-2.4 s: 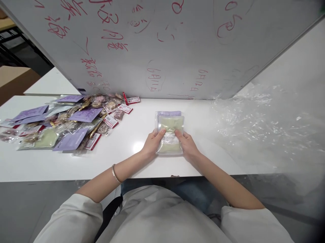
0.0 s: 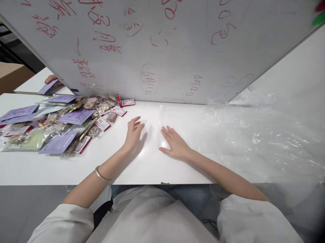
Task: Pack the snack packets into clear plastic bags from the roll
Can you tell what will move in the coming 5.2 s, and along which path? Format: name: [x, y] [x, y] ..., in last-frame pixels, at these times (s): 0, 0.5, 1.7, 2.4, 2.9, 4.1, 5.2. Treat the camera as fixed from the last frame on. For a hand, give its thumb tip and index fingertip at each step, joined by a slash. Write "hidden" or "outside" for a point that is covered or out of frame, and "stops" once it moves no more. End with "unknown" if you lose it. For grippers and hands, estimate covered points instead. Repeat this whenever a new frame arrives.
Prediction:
clear plastic bag: [179, 132] [152, 147] [152, 144] [152, 143] [152, 143] [152, 143] [149, 136]
red and white labelled packet: [119, 111] [119, 111] [119, 111] [122, 112] [148, 129] [152, 147] [152, 147]
left hand: [143, 124]/[141, 118] [158, 141]/[157, 130] [157, 142]/[149, 131] [117, 116]/[125, 110] [148, 136]/[148, 130] [124, 149]/[134, 142] unknown
right hand: [160, 148]/[160, 131] [156, 143]/[153, 143] [165, 129]/[160, 125] [162, 132]/[159, 126] [160, 134]/[160, 125] [180, 143]/[181, 146] [167, 141]/[167, 143]

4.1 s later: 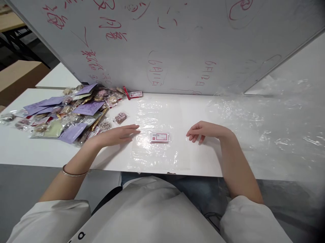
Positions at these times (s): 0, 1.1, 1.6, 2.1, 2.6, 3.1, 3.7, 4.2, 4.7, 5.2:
clear plastic bag: [158, 135] [156, 126] [155, 122] [152, 123] [150, 124] [150, 126] [150, 123] [150, 123] [159, 126] [155, 121]
red and white labelled packet: [159, 138] [159, 138] [160, 135] [156, 138] [155, 137] [155, 138] [156, 138] [159, 135] [159, 137] [158, 132]
right hand: [187, 134]/[188, 138] [173, 132]/[174, 135] [168, 127]/[170, 126] [161, 142]/[157, 133] [161, 142]/[158, 133] [160, 143]/[159, 134] [158, 143]/[158, 135] [165, 139]/[162, 135] [174, 131]/[178, 135] [170, 135]/[164, 131]

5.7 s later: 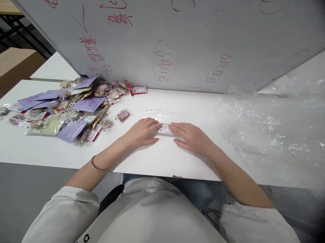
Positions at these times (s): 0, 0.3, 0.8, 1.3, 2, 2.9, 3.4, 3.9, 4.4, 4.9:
clear plastic bag: [165, 123] [166, 124] [167, 126] [171, 119] [182, 108] [187, 114] [289, 86] hidden hidden hidden
red and white labelled packet: [165, 129] [167, 128] [167, 127] [171, 119] [182, 108] [187, 114] [289, 86] hidden hidden hidden
red and white labelled packet: [165, 129] [167, 128] [167, 127] [171, 119] [182, 108] [187, 114] [289, 86] hidden hidden hidden
clear plastic bag: hidden hidden hidden hidden hidden hidden [245, 119] [245, 119] [250, 123] [193, 118]
left hand: [158, 135]/[163, 126] [157, 132]/[162, 125] [153, 118]/[155, 114] [156, 125]/[163, 114] unknown
right hand: [176, 135]/[169, 125] [177, 131]/[172, 121] [182, 121]/[182, 118] [182, 124]/[177, 111] [197, 114]/[190, 100] [183, 117]/[184, 111] [307, 85]/[305, 82] [255, 82]/[260, 78] [258, 88]/[263, 89] [169, 138]/[162, 133]

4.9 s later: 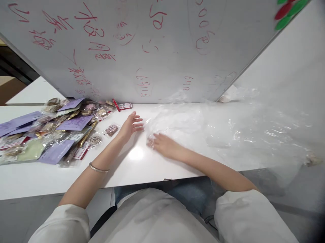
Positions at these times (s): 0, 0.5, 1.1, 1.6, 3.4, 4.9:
clear plastic bag: [173, 125] [154, 145] [155, 143] [155, 143] [155, 143] [158, 131]
left hand: [135, 111]/[140, 117] [134, 121]/[132, 133] [112, 120]/[109, 115] [126, 119]/[127, 110] [120, 136]/[132, 129] [130, 124]/[131, 128]
right hand: [157, 145]/[150, 142] [155, 130]/[162, 117] [158, 127]/[162, 118] [161, 127]/[159, 116] [195, 136]/[196, 137] [188, 137]/[178, 131]

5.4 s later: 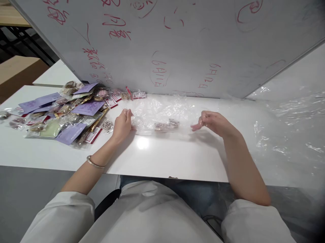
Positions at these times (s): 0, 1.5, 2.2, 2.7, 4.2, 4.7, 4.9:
clear plastic bag: [164, 118] [166, 119] [166, 118] [164, 124] [174, 121] [176, 121] [174, 118]
small reddish-brown snack packet: [161, 126] [171, 120] [168, 120] [161, 123] hidden [174, 122] [175, 122]
small brown snack packet: [174, 124] [183, 118] [179, 121] [173, 124] hidden hidden hidden
small golden snack packet: [161, 130] [167, 122] [166, 125] [160, 126] hidden hidden hidden
left hand: [130, 110]/[132, 117] [135, 114]/[136, 121] [144, 128]/[150, 123] [137, 119]/[137, 118] [165, 128]/[177, 118] [166, 126]/[174, 120] [167, 126]/[174, 123]
right hand: [198, 118]/[205, 123] [197, 118]/[195, 119] [192, 130]/[183, 119] [189, 121]/[192, 125] [170, 134]/[167, 122] [189, 112]/[196, 116] [186, 112]/[182, 122]

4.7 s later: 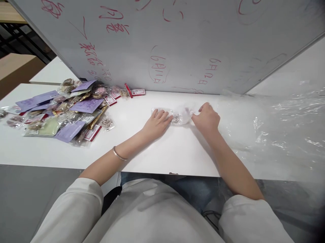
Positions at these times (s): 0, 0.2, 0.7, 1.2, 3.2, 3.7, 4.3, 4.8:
clear plastic bag: [176, 117] [173, 115] [164, 113] [170, 117] hidden hidden hidden hidden
clear plastic bag: hidden hidden hidden hidden hidden [173, 138] [170, 128] [170, 128]
left hand: [166, 123]/[174, 117] [167, 123]/[174, 120] [166, 124]/[168, 125] [168, 127]/[170, 111] [164, 112]/[164, 113] [157, 109]/[159, 101] [142, 97]/[139, 91] [138, 93]/[133, 89]
right hand: [188, 109]/[196, 112] [186, 108]/[182, 118] [172, 123]/[163, 114] [178, 126]/[173, 110] unknown

